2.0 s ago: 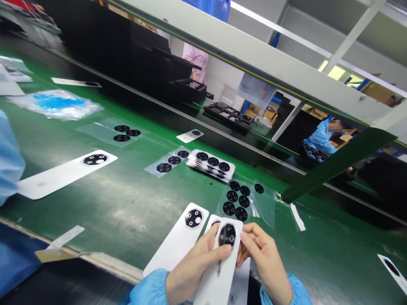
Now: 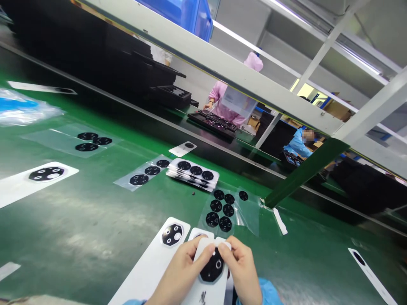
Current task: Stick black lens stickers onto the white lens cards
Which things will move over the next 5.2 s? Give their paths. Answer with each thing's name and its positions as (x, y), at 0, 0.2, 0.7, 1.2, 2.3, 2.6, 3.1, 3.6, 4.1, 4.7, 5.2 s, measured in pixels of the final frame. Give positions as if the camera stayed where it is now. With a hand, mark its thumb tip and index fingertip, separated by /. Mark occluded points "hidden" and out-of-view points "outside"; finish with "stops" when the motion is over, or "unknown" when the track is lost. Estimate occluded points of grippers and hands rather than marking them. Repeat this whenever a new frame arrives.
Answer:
white lens card: hidden hidden (256, 179) (256, 183) (253, 188) stops
white lens card: (197, 235) (197, 235) (197, 235) (192, 274) (177, 277) (178, 276) (176, 284) (179, 285) (185, 285) (184, 267) (177, 249)
round black lens sticker: (244, 196) (244, 196) (244, 196) (244, 196) (245, 195) (245, 196) (246, 195) (255, 195) (243, 230) (235, 236) (229, 232)
left hand: (217, 241)/(211, 256) (202, 226)/(202, 235) (191, 254)/(200, 237) (187, 261)/(204, 233) (188, 263)/(190, 232) (191, 266)/(192, 234) (194, 266)/(195, 239) (195, 254)/(203, 244) (202, 254)/(208, 247) (201, 251)/(207, 242) (196, 244)/(203, 238)
right hand: (220, 245)/(224, 261) (210, 280)/(212, 274) (260, 178)/(260, 179) (256, 180)/(258, 179) (243, 191)/(245, 188) (243, 195)/(244, 190) (245, 194)/(246, 190) (251, 199)/(254, 191) (243, 237)/(242, 220) (236, 245)/(235, 227) (230, 242)/(228, 225)

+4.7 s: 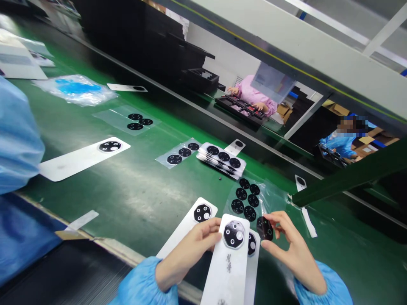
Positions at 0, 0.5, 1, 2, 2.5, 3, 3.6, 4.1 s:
white lens card: (228, 261) (225, 252) (224, 251) (223, 256) (223, 256) (223, 257) (224, 258) (217, 262)
round black lens sticker: (265, 229) (258, 224) (255, 223) (232, 231) (232, 231) (232, 231) (231, 231) (227, 232)
left hand: (230, 236)/(235, 228) (226, 227)/(231, 223) (224, 226)/(231, 222) (224, 230)/(233, 222) (225, 230)/(233, 222) (226, 231)/(235, 224) (226, 228)/(233, 221) (226, 225)/(230, 222)
right hand: (264, 237)/(263, 219) (257, 232)/(256, 215) (255, 231)/(254, 214) (235, 243)/(230, 222) (235, 242)/(230, 223) (235, 243)/(230, 223) (233, 242)/(230, 229) (227, 245)/(227, 231)

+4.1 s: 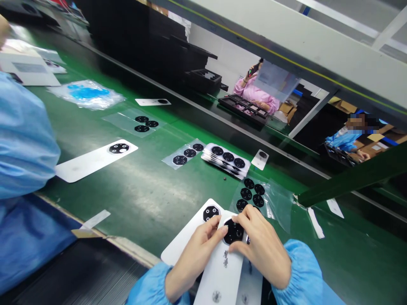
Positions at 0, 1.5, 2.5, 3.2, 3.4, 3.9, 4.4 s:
white lens card: (225, 261) (215, 266) (229, 265) (235, 274) (234, 275) (249, 283) (245, 293)
round black lens sticker: (233, 231) (225, 234) (238, 236) (245, 240) (245, 241) (256, 251) (249, 259)
left hand: (232, 225)/(235, 222) (231, 224)/(236, 223) (235, 225)/(232, 212) (241, 238)/(234, 211) (241, 238)/(233, 210) (242, 240)/(239, 217) (248, 226)/(230, 233)
right hand: (233, 245)/(233, 231) (239, 236)/(234, 225) (248, 227)/(242, 230) (250, 229)/(246, 236) (251, 228)/(246, 236) (249, 225)/(253, 235) (243, 226)/(252, 238)

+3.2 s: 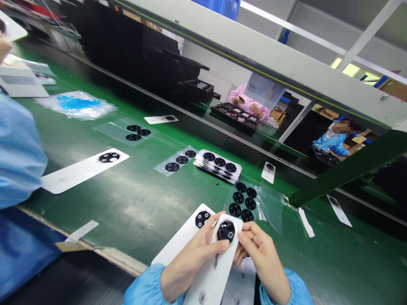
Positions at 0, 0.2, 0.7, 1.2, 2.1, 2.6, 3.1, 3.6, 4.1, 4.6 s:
white lens card: (215, 261) (215, 262) (227, 266) (222, 275) (224, 256) (224, 253) (245, 210) (247, 158) (246, 164) (246, 164)
white lens card: (182, 239) (182, 239) (182, 239) (182, 239) (182, 239) (182, 239) (182, 239) (185, 242) (187, 243) (200, 261)
round black lens sticker: (226, 232) (225, 233) (234, 240) (228, 247) (231, 231) (230, 228) (236, 188) (248, 153) (248, 158) (248, 158)
left hand: (231, 239)/(225, 215) (231, 239)/(224, 213) (231, 240)/(230, 219) (237, 226)/(221, 236) (235, 240)/(231, 230) (231, 228)/(226, 234) (204, 222)/(212, 208) (190, 236)/(210, 207) (190, 235)/(210, 207) (205, 258)/(212, 212)
right hand: (238, 229)/(236, 237) (239, 228)/(236, 237) (238, 226)/(244, 236) (233, 227)/(242, 240) (237, 232)/(236, 230) (240, 223)/(240, 232) (255, 210)/(255, 207) (251, 159)/(252, 159) (250, 210)/(250, 205) (249, 225)/(251, 211)

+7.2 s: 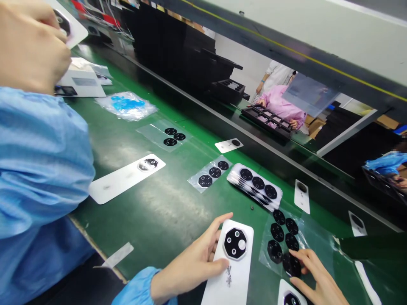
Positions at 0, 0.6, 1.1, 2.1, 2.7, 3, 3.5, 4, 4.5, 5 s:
white lens card: (228, 269) (226, 262) (226, 264) (226, 265) (227, 266) (239, 275) (251, 286) stops
round black lens sticker: (292, 264) (291, 263) (291, 264) (291, 264) (295, 266) (284, 257) (261, 258) stops
left hand: (232, 266)/(232, 215) (231, 258)/(229, 211) (230, 259)/(230, 211) (231, 257)/(229, 211) (232, 257)/(228, 211) (241, 255)/(238, 222) (250, 260)/(250, 229) stops
right hand: (294, 275)/(287, 254) (292, 274)/(287, 253) (293, 274)/(287, 253) (293, 273)/(287, 254) (298, 271)/(295, 253) (291, 270)/(285, 245) (266, 268)/(259, 244) (266, 269)/(260, 244) (265, 269)/(259, 245) (266, 269)/(257, 249)

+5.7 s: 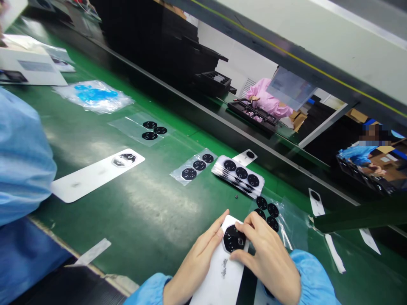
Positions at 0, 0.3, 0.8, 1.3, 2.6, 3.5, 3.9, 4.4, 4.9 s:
left hand: (223, 228)/(227, 212) (226, 232)/(228, 212) (226, 235)/(230, 215) (222, 230)/(229, 216) (224, 235)/(227, 211) (223, 230)/(227, 211) (228, 236)/(227, 212) (235, 247)/(231, 212) (229, 244)/(229, 217)
right hand: (239, 251)/(234, 234) (238, 253)/(234, 237) (239, 252)/(234, 237) (236, 253)/(233, 237) (236, 252)/(234, 237) (253, 222)/(247, 217) (245, 236)/(239, 235) (236, 248)/(243, 231) (243, 229)/(243, 232)

